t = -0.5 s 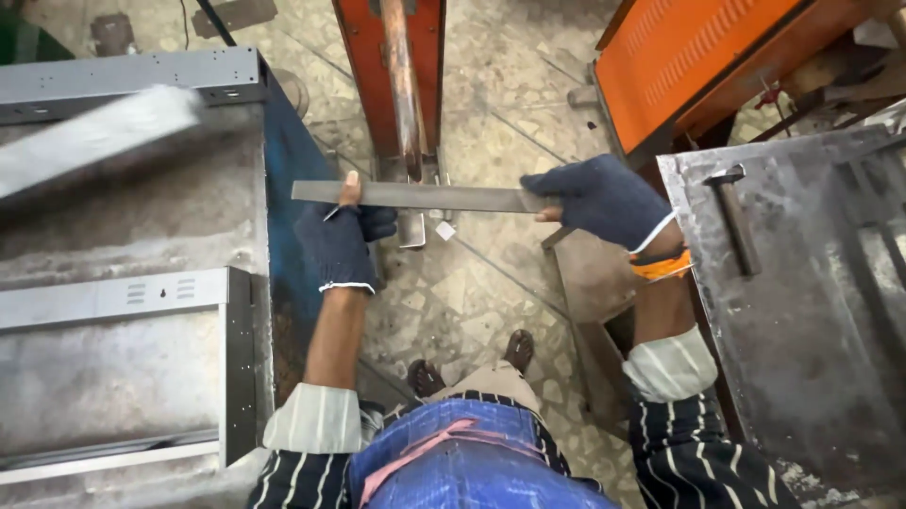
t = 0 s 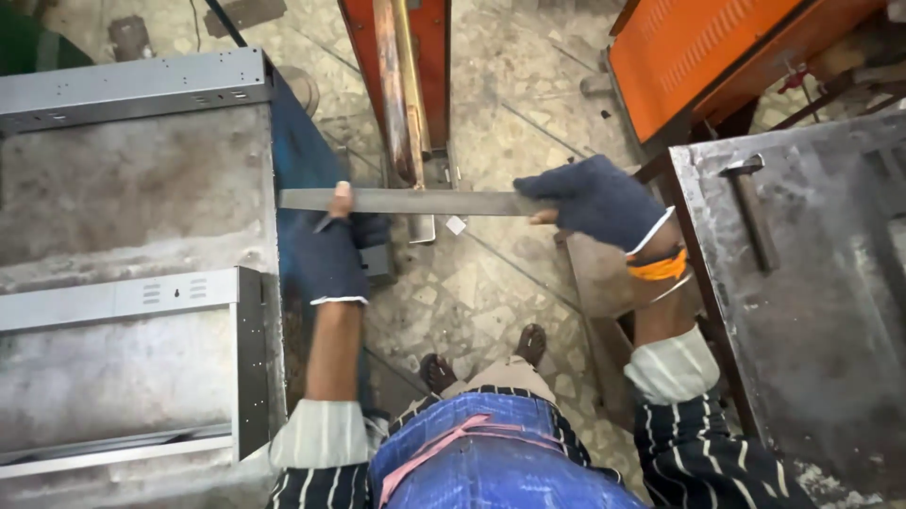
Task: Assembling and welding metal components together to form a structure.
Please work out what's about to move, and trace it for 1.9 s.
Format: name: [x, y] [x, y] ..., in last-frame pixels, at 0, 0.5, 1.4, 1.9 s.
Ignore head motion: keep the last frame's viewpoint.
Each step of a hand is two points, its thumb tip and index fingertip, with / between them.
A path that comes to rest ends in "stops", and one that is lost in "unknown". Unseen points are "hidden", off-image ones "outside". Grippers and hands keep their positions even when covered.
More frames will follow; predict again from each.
long flat metal file: [430, 202] [416, 237] [733, 231] [730, 238]
left hand: [336, 184]/[346, 197] [327, 218]/[332, 224] [647, 232]/[645, 239] [510, 233]/[512, 236]
right hand: [529, 220]/[513, 182] [500, 256]/[492, 217] [728, 255]/[741, 252] [670, 233]/[679, 223]

